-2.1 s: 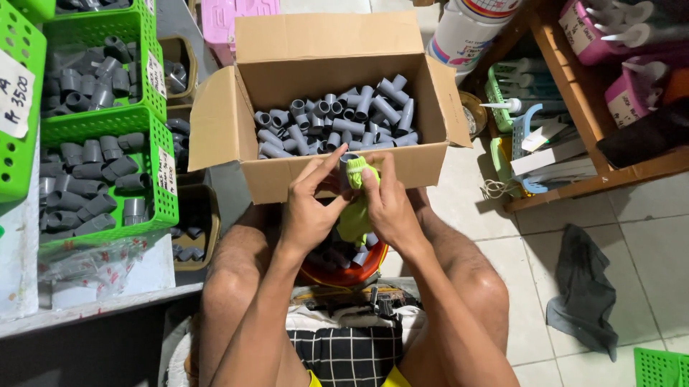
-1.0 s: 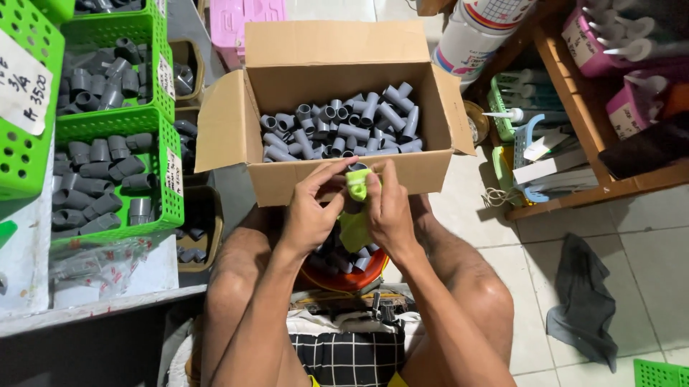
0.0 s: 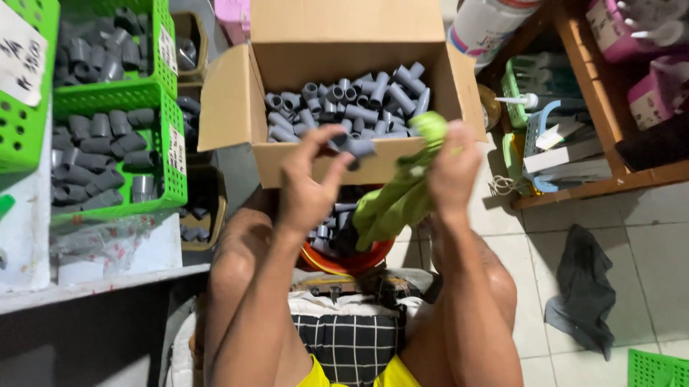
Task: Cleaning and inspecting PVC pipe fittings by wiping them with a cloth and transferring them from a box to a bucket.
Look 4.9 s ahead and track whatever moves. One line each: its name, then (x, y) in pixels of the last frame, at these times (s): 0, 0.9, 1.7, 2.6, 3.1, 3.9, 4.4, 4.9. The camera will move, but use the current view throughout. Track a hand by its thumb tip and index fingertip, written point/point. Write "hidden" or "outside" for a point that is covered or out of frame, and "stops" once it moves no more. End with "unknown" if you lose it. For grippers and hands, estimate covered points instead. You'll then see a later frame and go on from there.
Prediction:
lime green cloth: (401, 188) (462, 165) (434, 153) (375, 169) (354, 165) (358, 174) (382, 177) (376, 173)
gray PVC tee fitting: (352, 147) (362, 222) hidden hidden hidden hidden hidden hidden
gray PVC tee fitting: hidden hidden (334, 78) (347, 149) (344, 143) (343, 169) (369, 157) (359, 157)
left hand: (347, 154)/(344, 128) (354, 222)/(355, 206) (335, 87)/(338, 71) (345, 169)/(333, 133) (357, 182)/(345, 132) (348, 185)/(363, 157) (376, 174)/(370, 156) (366, 176)/(362, 163)
right hand: (454, 130)/(439, 142) (532, 117)/(508, 124) (476, 108)/(459, 113) (386, 153)/(377, 135) (361, 156)/(361, 136) (371, 175)/(381, 174) (387, 156)/(388, 161) (382, 152)/(379, 157)

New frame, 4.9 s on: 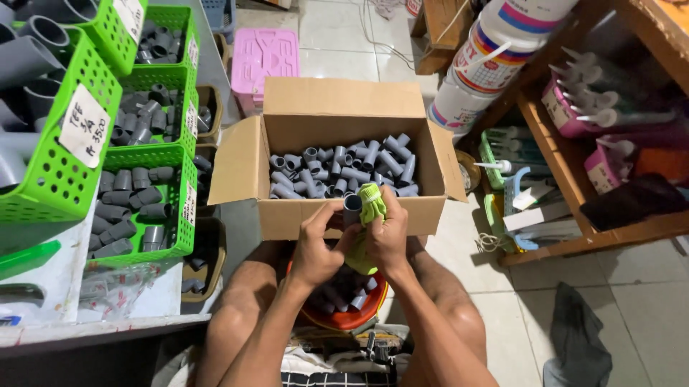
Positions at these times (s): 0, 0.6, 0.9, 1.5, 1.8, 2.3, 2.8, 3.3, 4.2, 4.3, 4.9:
lime green cloth: (367, 223) (368, 215) (370, 239) (372, 248) (348, 236) (358, 264) (371, 228) (346, 224) (361, 243) (364, 228) (371, 226)
gray PVC tee fitting: (352, 209) (354, 193) (361, 204) (369, 218) (343, 246) (356, 211) (360, 209) (328, 221) (365, 214) (355, 223) (356, 204)
left hand: (359, 225)/(355, 213) (365, 207)/(362, 202) (369, 219)/(361, 203) (373, 232)/(378, 205) (352, 226)/(367, 231) (357, 222)/(357, 206) (361, 230)/(367, 196) (339, 219)/(340, 199) (334, 196)/(344, 230) (346, 213)/(354, 240) (351, 213)/(354, 192)
right hand: (372, 204)/(370, 209) (379, 190)/(368, 189) (389, 204)/(377, 197) (390, 210)/(380, 219) (359, 237)/(367, 228) (383, 213)/(379, 216) (385, 205)/(382, 208) (356, 216)/(358, 187) (384, 202)/(380, 205) (373, 207)/(374, 205) (400, 198)/(386, 182)

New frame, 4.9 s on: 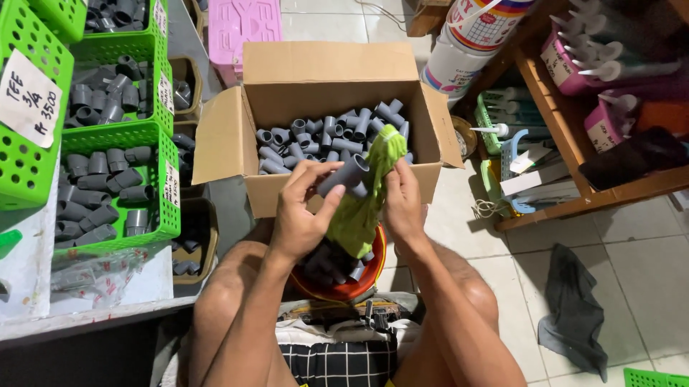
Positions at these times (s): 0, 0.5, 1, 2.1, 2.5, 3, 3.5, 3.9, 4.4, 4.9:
lime green cloth: (364, 199) (356, 217) (357, 221) (371, 195) (345, 190) (361, 203) (359, 202) (365, 206) (349, 196) (363, 197)
gray PVC tee fitting: (346, 176) (347, 204) (348, 197) (322, 161) (323, 173) (349, 187) (331, 197) (345, 174) (339, 174) (330, 171)
left hand: (340, 186)/(343, 164) (348, 192)/(340, 188) (355, 204)/(350, 192) (321, 179)/(313, 157) (339, 196)/(321, 171) (364, 202)/(350, 179) (349, 191)/(343, 206) (349, 187)/(335, 164) (333, 178)/(339, 184) (329, 181)/(318, 167)
right hand: (393, 167)/(378, 152) (364, 176)/(361, 194) (370, 177)/(370, 196) (405, 155)/(392, 168) (355, 175)/(356, 165) (388, 165)/(371, 177) (364, 178)/(360, 184) (397, 152)/(385, 159) (362, 169)/(353, 154) (399, 148)/(384, 155)

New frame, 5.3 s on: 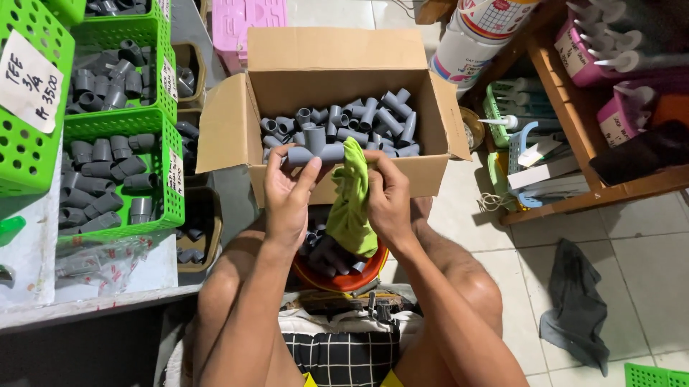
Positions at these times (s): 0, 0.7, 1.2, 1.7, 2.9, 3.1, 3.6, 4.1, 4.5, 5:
gray PVC tee fitting: (317, 149) (322, 154) (326, 159) (312, 153) (332, 162) (331, 164) (325, 171) (327, 164) (310, 159) (316, 147)
left hand: (319, 158)/(301, 145) (322, 161)/(303, 148) (329, 168)/(315, 152) (315, 159)/(300, 148) (329, 174)/(322, 150) (331, 175)/(324, 151) (318, 170)/(321, 153) (321, 173)/(315, 164) (309, 177)/(312, 153) (325, 157)/(305, 136)
right hand: (366, 165)/(347, 155) (361, 160)/(362, 144) (353, 177)/(350, 161) (337, 182)/(339, 159) (366, 168)/(357, 161) (348, 180)/(352, 160) (354, 176)/(349, 162) (349, 177)/(344, 160) (366, 165)/(362, 151) (368, 159)/(366, 141)

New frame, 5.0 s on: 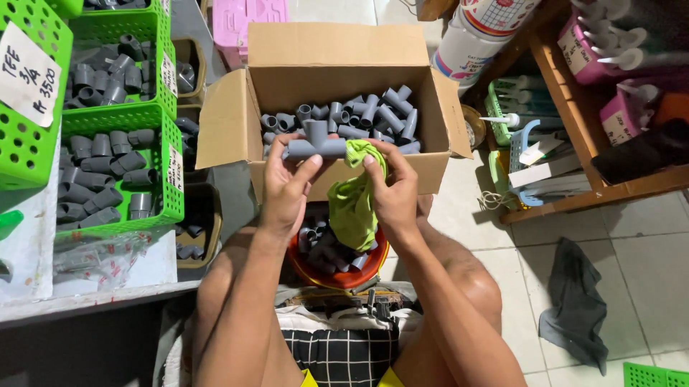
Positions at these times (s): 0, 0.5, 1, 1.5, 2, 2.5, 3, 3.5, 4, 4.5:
gray PVC tee fitting: (317, 144) (318, 150) (316, 151) (318, 148) (327, 154) (333, 158) (326, 155) (324, 155) (333, 160) (334, 162)
left hand: (325, 154)/(305, 132) (328, 153)/(308, 132) (324, 161)/(305, 143) (316, 160)/(301, 148) (327, 166)/(312, 147) (335, 172)/(320, 152) (325, 165)/(309, 148) (329, 166)/(312, 144) (314, 161)/(322, 152) (322, 170)/(323, 152)
right hand: (369, 157)/(367, 138) (369, 154)/(373, 144) (345, 175)/(343, 159) (345, 165)/(350, 150) (356, 166)/(361, 151) (365, 165)/(370, 157) (357, 172)/(367, 148) (342, 178)/(349, 154) (353, 172)/(351, 153) (355, 171)/(354, 156)

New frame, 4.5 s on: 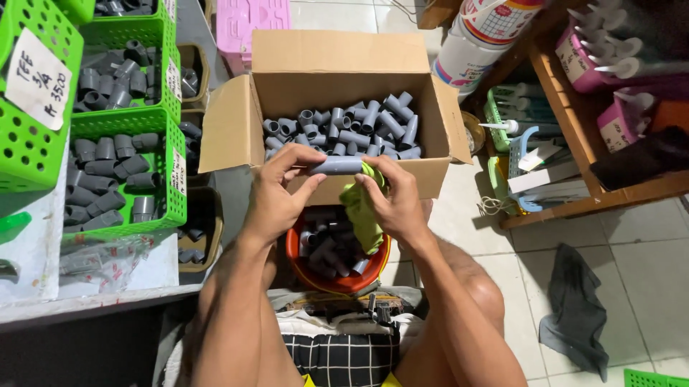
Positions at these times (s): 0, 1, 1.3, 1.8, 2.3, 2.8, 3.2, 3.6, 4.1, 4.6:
lime green cloth: (363, 210) (362, 209) (366, 206) (362, 194) (353, 205) (357, 204) (354, 219) (350, 209) (361, 212) (357, 213)
gray PVC tee fitting: (337, 166) (339, 168) (320, 150) (313, 154) (327, 161) (333, 163) (340, 162) (332, 162) (337, 160) (340, 164)
left hand: (325, 173)/(326, 156) (326, 174)/(326, 165) (300, 173)/(315, 145) (312, 173)/(309, 142) (326, 181)/(322, 151) (335, 180)/(327, 153) (333, 181)/(335, 150) (331, 178)/(326, 150) (344, 173)/(334, 152) (343, 181)/(329, 140)
right hand: (358, 175)/(356, 161) (360, 175)/(353, 159) (385, 158)/(375, 152) (350, 171)/(356, 148) (345, 175)/(348, 162) (350, 173)/(349, 162) (350, 176)/(350, 170) (345, 179)/(350, 159) (358, 170)/(363, 159) (360, 171)/(365, 165)

